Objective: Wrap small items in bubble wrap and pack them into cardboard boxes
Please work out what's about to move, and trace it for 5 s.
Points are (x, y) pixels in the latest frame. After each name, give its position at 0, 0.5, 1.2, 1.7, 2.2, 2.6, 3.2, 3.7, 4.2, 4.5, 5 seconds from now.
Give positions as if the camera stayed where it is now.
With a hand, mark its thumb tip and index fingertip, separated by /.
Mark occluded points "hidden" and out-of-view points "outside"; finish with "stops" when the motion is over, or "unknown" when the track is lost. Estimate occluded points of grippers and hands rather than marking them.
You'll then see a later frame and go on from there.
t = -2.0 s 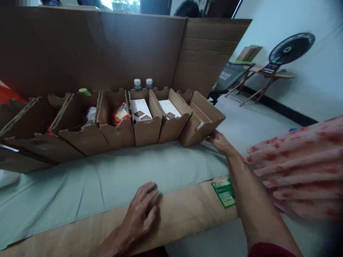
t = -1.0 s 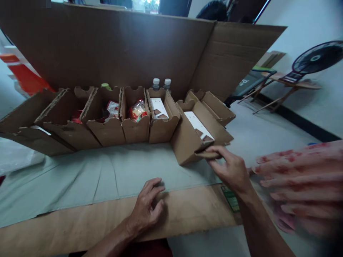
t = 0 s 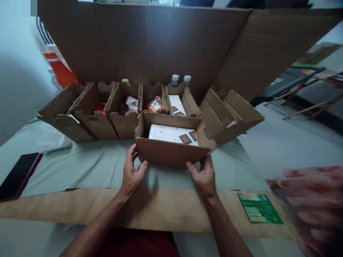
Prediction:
cardboard box holding a white carton: (173, 141) (168, 138) (165, 136) stops
bubble wrap sheet: hidden hidden (42, 135) (39, 145) (104, 186) (119, 187) (126, 185) (128, 185) (127, 197) (121, 185) (119, 181)
left hand: (145, 160)/(138, 144) (141, 161)/(136, 146) (34, 142)/(26, 127) (31, 146)/(35, 143) (116, 195)/(117, 185) (91, 193)/(88, 181) (99, 184)/(102, 175) (104, 182)/(108, 175) (101, 187)/(101, 185) (110, 164)/(109, 150) (108, 214)/(112, 190)
right hand: (187, 160)/(195, 149) (181, 155)/(185, 147) (152, 181)/(154, 176) (151, 181)/(152, 177) (122, 188)/(128, 171) (135, 180)/(139, 172) (151, 178)/(146, 171) (161, 182)/(158, 179) (151, 196)/(152, 183) (136, 208)/(129, 193) (136, 195)/(129, 198)

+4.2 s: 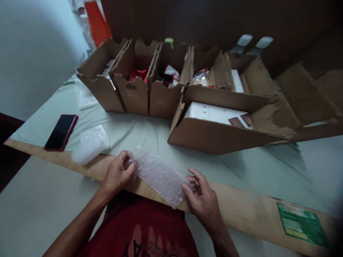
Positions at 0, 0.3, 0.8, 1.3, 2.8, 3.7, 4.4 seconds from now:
bubble wrap sheet: (158, 176) (154, 164) (152, 159) (151, 157) (155, 160) (163, 185) (196, 108)
left hand: (134, 161)/(133, 159) (143, 140)/(143, 126) (142, 187)/(147, 168) (139, 169)/(143, 168) (138, 169)/(136, 162) (161, 186)/(157, 171) (154, 171)/(157, 163)
right hand: (183, 182)/(185, 169) (168, 190)/(162, 174) (170, 178)/(159, 177) (159, 180)/(156, 167) (162, 167)/(158, 159) (176, 197)/(169, 181) (196, 102)/(201, 107)

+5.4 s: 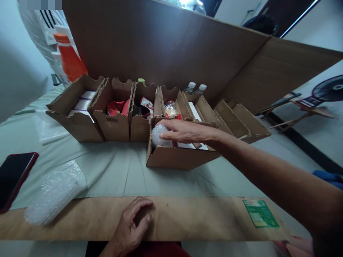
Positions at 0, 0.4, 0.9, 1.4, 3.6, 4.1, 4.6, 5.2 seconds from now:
cardboard box holding a white carton: (181, 146) (181, 146) (181, 146) (179, 157) (231, 174) (235, 163) (222, 150) (214, 120)
bubble wrap sheet: (161, 136) (155, 136) (227, 130) stops
left hand: (148, 214)/(154, 207) (146, 175)/(137, 153) (151, 164)/(142, 142) (154, 182)/(143, 159) outside/(227, 212) (222, 245)/(241, 215) (221, 212)/(230, 190) (207, 203)/(211, 187)
right hand: (160, 134)/(161, 136) (155, 138)/(158, 141) (195, 138)/(188, 131) (193, 172)/(193, 164) unknown

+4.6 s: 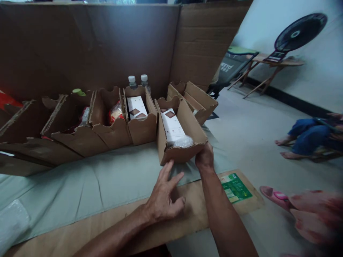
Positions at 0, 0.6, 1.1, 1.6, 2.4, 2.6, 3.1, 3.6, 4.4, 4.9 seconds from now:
cardboard box holding a white carton: (180, 134) (167, 107) stops
cardboard box holding a white carton: (140, 114) (140, 114) (159, 150) (147, 161) (128, 144) stops
bubble wrap sheet: (13, 223) (13, 223) (13, 223) (13, 223) outside (7, 224) (77, 198) (97, 189) (110, 190) (112, 194)
left hand: (180, 200)/(185, 174) (161, 197)/(165, 178) (111, 199)/(113, 181) (117, 188)/(116, 170) outside outside outside/(46, 238) (39, 237)/(32, 219) (44, 206)/(37, 189) (34, 231)/(42, 212)
right hand: (202, 133)/(193, 133) (165, 132)/(162, 119) (187, 181)/(179, 178) (173, 181)/(178, 169) (123, 198)/(125, 189) (91, 213)/(92, 204) (70, 220)/(63, 214) (111, 185)/(120, 173) (155, 194)/(158, 187) (163, 184)/(160, 176)

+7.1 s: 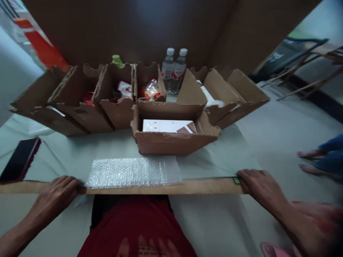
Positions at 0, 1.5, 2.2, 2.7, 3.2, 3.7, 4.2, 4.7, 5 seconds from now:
bubble wrap sheet: (134, 172) (138, 175) (120, 171) (122, 155) (118, 158) (117, 160) (115, 154) (120, 178) (125, 178)
left hand: (76, 187)/(78, 190) (86, 168)/(88, 166) (87, 232)/(97, 183) (106, 172)/(105, 154) (106, 179)/(111, 166) (106, 180)/(111, 169) (96, 170)/(94, 161) (107, 180)/(115, 170) (120, 172)/(128, 168)
right hand: (237, 173)/(242, 181) (167, 173)/(168, 169) (128, 196)/(123, 192) (130, 183)/(122, 174) (127, 172)/(121, 168) (121, 172)/(117, 169) (118, 161)/(114, 157) (125, 171)/(123, 162) (128, 183)/(130, 164)

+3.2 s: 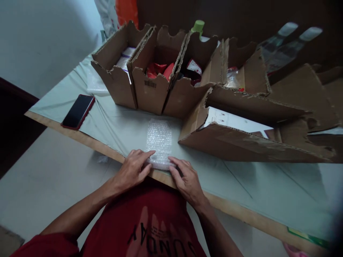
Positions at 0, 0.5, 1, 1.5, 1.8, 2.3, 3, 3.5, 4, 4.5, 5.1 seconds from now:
cardboard box holding a white carton: (249, 130) (249, 130) (249, 130) (249, 130) (249, 130) (249, 130) (249, 130) (249, 130) (226, 141) (216, 150) (234, 175)
bubble wrap sheet: (160, 145) (159, 146) (159, 140) (161, 167) (165, 169) outside (307, 147) (276, 153) stops
left hand: (149, 162)/(156, 152) (150, 164)/(157, 156) (143, 150)/(141, 140) (159, 169)/(162, 159) (170, 165)/(171, 160) (283, 175)/(335, 150) unknown
right hand: (172, 166)/(167, 158) (165, 162)/(160, 157) (165, 150)/(161, 144) (175, 165)/(171, 154) (176, 180)/(177, 159) outside outside/(337, 142) outside (252, 178)/(249, 177) (244, 187)/(242, 183) unknown

